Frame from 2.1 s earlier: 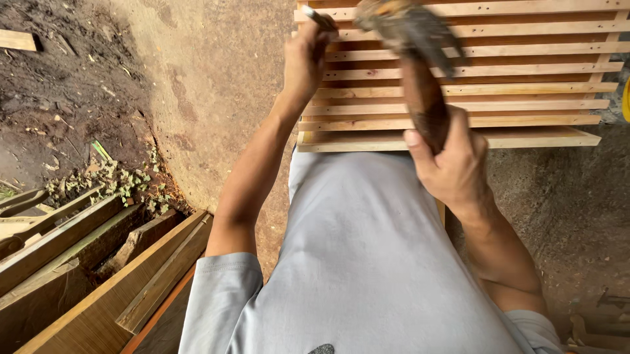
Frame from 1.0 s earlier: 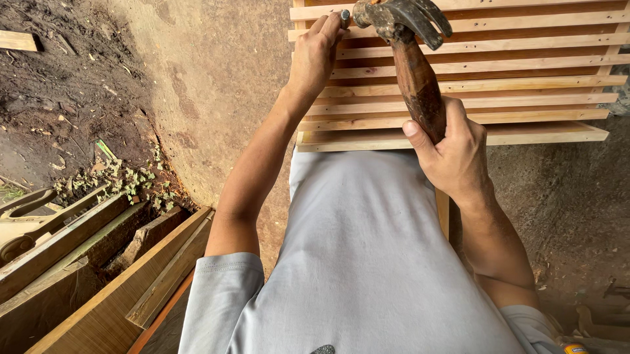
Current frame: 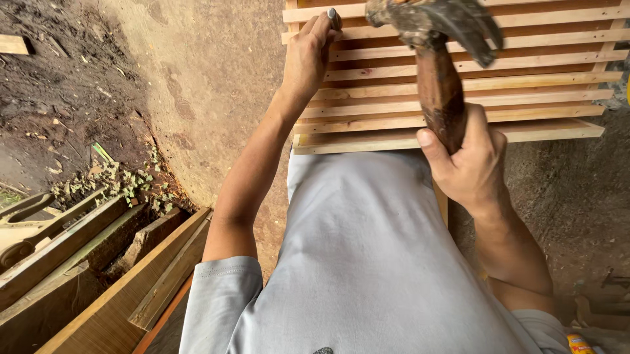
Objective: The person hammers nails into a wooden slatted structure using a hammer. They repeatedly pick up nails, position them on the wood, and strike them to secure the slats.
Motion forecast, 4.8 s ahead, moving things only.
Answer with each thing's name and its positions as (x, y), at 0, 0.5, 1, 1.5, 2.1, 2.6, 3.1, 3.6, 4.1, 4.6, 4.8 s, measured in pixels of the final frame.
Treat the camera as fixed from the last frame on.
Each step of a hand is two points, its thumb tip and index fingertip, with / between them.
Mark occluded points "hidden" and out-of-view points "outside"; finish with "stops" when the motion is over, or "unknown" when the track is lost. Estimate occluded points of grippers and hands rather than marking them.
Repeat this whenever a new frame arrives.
claw hammer with wooden handle: (436, 67) (395, 61) (453, 71) (433, 68) (408, 63) (424, 59) (398, 53) (375, 37) (432, 42) (423, 42) (422, 39)
metal nail punch: (334, 20) (334, 21) (336, 16) (331, 12) (333, 11) outside outside (318, 1) outside outside outside
left hand: (330, 32)/(333, 25) (324, 38)/(338, 19) (328, 31)/(337, 19) (330, 25)/(332, 21) (329, 22)/(331, 12) (313, 8)/(314, 3) (312, 9)/outside (313, 11)/outside (309, 3)/outside (320, 7)/(319, 2) (321, 9)/outside
right hand: (424, 133)/(447, 126) (405, 120)/(426, 111) (427, 134)/(447, 122) (421, 136)/(443, 128) (408, 122)/(431, 108) (407, 124)/(426, 121) (391, 118)/(414, 108) (384, 104)/(407, 99) (407, 112)/(429, 99) (406, 113)/(428, 110) (405, 110)/(427, 108)

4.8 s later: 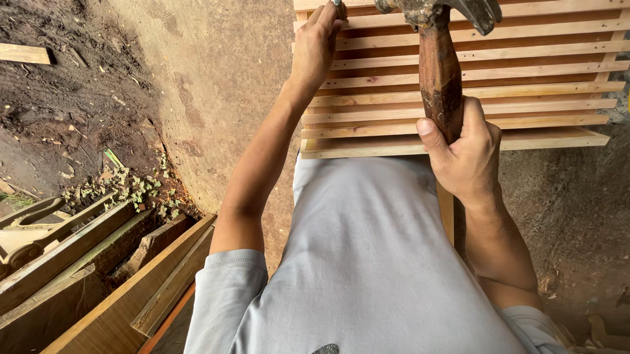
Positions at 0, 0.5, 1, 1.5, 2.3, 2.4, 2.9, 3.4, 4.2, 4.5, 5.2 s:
claw hammer with wooden handle: (438, 51) (391, 49) (406, 48) (506, 70) (505, 82) (494, 80) (456, 63) (432, 52) (452, 47) (457, 47) (461, 49)
metal nail punch: (341, 9) (340, 15) (345, 11) (321, 6) outside (402, 2) outside (376, 2) outside (392, 2) (389, 2)
left hand: (338, 22)/(339, 13) (336, 24)/(340, 12) (338, 24)/(346, 10) (339, 15)/(335, 10) (402, 3)/(403, 1) outside/(395, 2) (382, 3)/outside (383, 10)/(379, 4) (388, 4)/outside (383, 6)/(395, 1) (382, 6)/outside
right hand: (420, 119)/(442, 117) (397, 104)/(419, 103) (415, 108)/(436, 104) (469, 133)/(480, 135) (469, 141)/(476, 142) (461, 138)/(471, 141) (435, 116)/(453, 119) (416, 96)/(432, 98) (436, 100)/(455, 97) (441, 103)/(461, 99) (445, 109)/(467, 102)

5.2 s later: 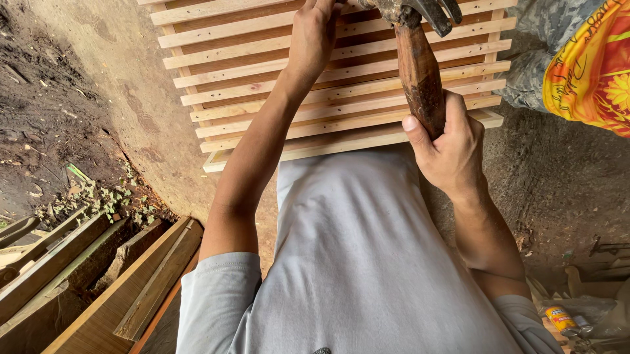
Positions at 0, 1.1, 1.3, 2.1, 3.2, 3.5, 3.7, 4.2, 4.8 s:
claw hammer with wooden handle: (416, 53) (400, 42) (451, 41) (419, 50) (473, 45) (434, 47) (418, 47) (467, 58) (447, 68)
metal nail punch: (342, 3) hidden hidden hidden hidden hidden hidden hidden outside
left hand: (335, 7)/outside (331, 14)/(344, 1) (330, 12)/(344, 2) (336, 9)/(341, 4) (331, 1)/(331, 10) (331, 8)/(336, 12) (329, 11)/(337, 14) (330, 12)/(340, 10) (321, 3)/(320, 1)
right hand: (407, 116)/(429, 106) (405, 98)/(428, 97) (429, 121)/(455, 111) (409, 115)/(434, 114) (442, 122)/(465, 108) (420, 115)/(444, 114) (409, 111)/(436, 110) (427, 116)/(452, 100) (422, 126)/(438, 122)

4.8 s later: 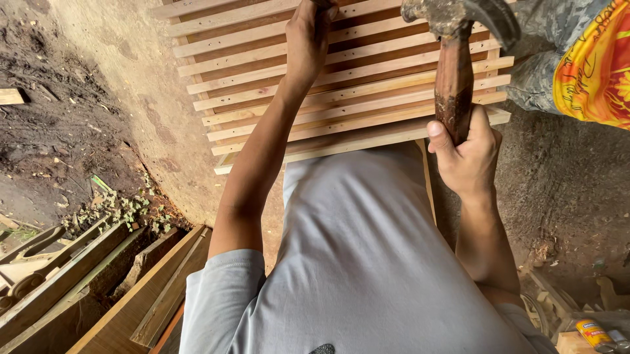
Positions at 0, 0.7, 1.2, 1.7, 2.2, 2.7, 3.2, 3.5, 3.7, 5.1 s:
claw hammer with wooden handle: (455, 63) (421, 76) (404, 82) (405, 81) (405, 83) (407, 84) (418, 76) (433, 72) (432, 71) (429, 68)
metal nail punch: (324, 4) outside outside outside outside outside outside outside outside outside
left hand: (330, 7)/(329, 5) (339, 10)/(327, 9) (343, 15)/(328, 9) (344, 14)/(329, 9) (347, 14)/(330, 7) (346, 13)/(330, 6) (327, 0)/(325, 4) (339, 9)/(341, 6) (333, 0)/(337, 1) (334, 7)/(332, 3)
right hand: (431, 121)/(447, 117) (413, 122)/(425, 123) (401, 124)/(414, 120) (402, 124)/(415, 124) (400, 126)/(412, 122) (401, 126)/(415, 125) (410, 123)/(420, 122) (417, 122)/(425, 122) stops

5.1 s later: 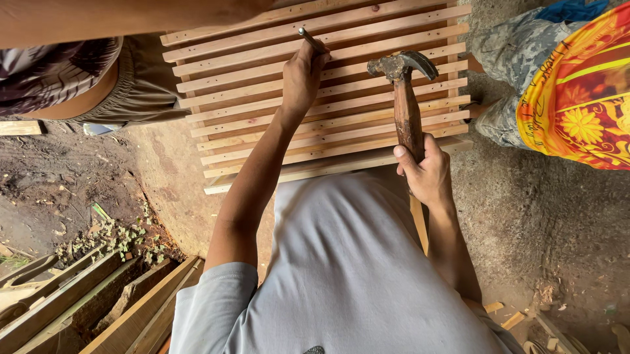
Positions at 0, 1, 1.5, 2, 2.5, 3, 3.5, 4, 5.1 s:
claw hammer with wooden handle: (406, 102) (401, 103) (398, 105) (401, 110) (403, 112) (404, 112) (402, 111) (397, 112) (400, 107)
metal nail punch: (312, 41) (312, 44) (309, 46) (307, 49) (308, 54) (314, 77) (333, 83) (314, 56) (326, 66)
left hand: (325, 53)/(323, 49) (328, 54)/(325, 49) (326, 55)/(325, 52) (325, 57)/(325, 54) (327, 62)/(325, 59) (327, 74)/(328, 68) (341, 86)/(343, 90) (318, 66)/(329, 65) (334, 76)/(339, 75)

